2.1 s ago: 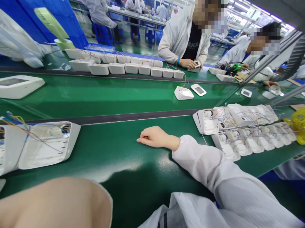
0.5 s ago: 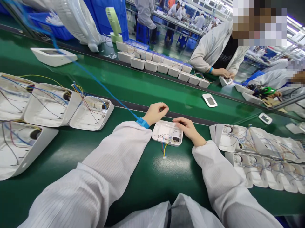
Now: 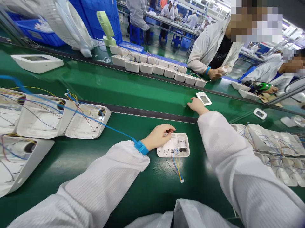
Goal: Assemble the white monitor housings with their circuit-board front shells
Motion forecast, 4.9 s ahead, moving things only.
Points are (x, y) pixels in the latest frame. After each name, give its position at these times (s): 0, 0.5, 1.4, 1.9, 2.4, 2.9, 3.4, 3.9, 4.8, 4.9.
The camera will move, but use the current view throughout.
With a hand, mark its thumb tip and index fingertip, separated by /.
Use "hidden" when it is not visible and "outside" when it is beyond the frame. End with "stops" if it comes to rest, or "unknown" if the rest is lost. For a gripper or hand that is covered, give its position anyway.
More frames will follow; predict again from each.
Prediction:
white front shell with circuit board: (203, 99) (195, 92) (168, 123) (172, 127) (170, 129) (168, 127) (162, 130) (166, 132) stops
left hand: (169, 134)/(176, 132) (172, 131)/(177, 133) (163, 128)/(167, 115) (164, 127)/(170, 120) (166, 130)/(171, 121) (164, 127)/(170, 121) (162, 133)/(167, 124) (165, 136)/(169, 128) (169, 137)/(171, 129) (168, 137)/(170, 129)
right hand: (188, 104)/(191, 100) (194, 98)/(196, 102) (186, 166)/(167, 161) (169, 172)/(163, 171) (168, 172)/(161, 175) (170, 132)/(163, 130) (172, 124)/(171, 125) (170, 124)/(171, 124) (168, 128)/(169, 130) (168, 129)/(169, 129)

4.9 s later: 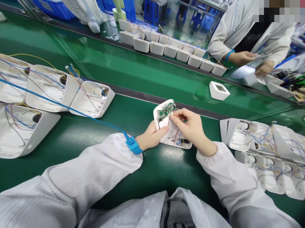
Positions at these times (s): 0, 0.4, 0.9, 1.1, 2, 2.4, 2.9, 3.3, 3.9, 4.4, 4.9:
white front shell with circuit board: (164, 117) (164, 118) (165, 118) (165, 118) (165, 117) (165, 117) (164, 118) (164, 118) (165, 118) (168, 116) (174, 112)
left hand: (171, 126)/(175, 117) (171, 126)/(175, 117) (170, 126)/(174, 121) (170, 126)/(174, 120) (167, 125)/(177, 117) (169, 125)/(177, 118) (170, 126)/(177, 117) (170, 127)/(177, 117) (171, 127)/(179, 118) (171, 121)/(174, 120) (174, 125)/(172, 107)
right hand: (172, 117)/(173, 118) (171, 116)/(172, 118) (171, 117)/(172, 118) (171, 117)/(172, 117) (175, 116)/(173, 118) (174, 116)/(173, 118) (175, 117)/(172, 120) (174, 117)/(172, 119) (174, 115)/(173, 117) (174, 115)/(175, 109) (173, 121)/(171, 125)

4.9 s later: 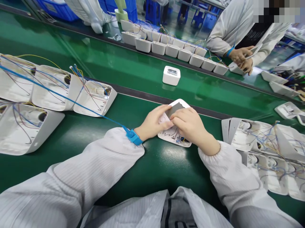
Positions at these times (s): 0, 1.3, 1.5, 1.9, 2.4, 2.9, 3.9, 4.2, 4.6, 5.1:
white housing base with wires: (175, 134) (175, 134) (175, 134) (175, 134) (175, 134) (175, 134) (175, 134) (175, 134) (177, 131) (182, 132)
white front shell with circuit board: (175, 111) (163, 112) (162, 112) (165, 113) (166, 112) (167, 113) (169, 114) (168, 112) (170, 114) (170, 115)
left hand: (175, 124)/(173, 106) (166, 132)/(168, 103) (166, 134)/(168, 103) (168, 134)/(171, 105) (168, 134)/(171, 106) (168, 133)/(172, 106) (171, 131)/(175, 105) (170, 129)/(173, 105) (175, 132)/(176, 104) (173, 133)/(175, 105)
right hand: (174, 120)/(172, 124) (174, 119)/(173, 120) (172, 118)/(173, 120) (170, 118)/(170, 119) (170, 118)/(169, 120) (172, 117)/(169, 119) (171, 118)/(170, 122) (175, 118)/(172, 117) (177, 119)/(178, 122) (186, 121)/(181, 122)

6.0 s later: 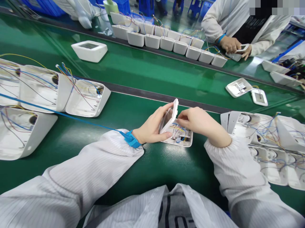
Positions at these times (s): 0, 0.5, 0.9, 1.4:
right hand: (178, 120)/(180, 124) (180, 121)/(185, 123) (183, 123)/(180, 127) (177, 114)/(175, 114)

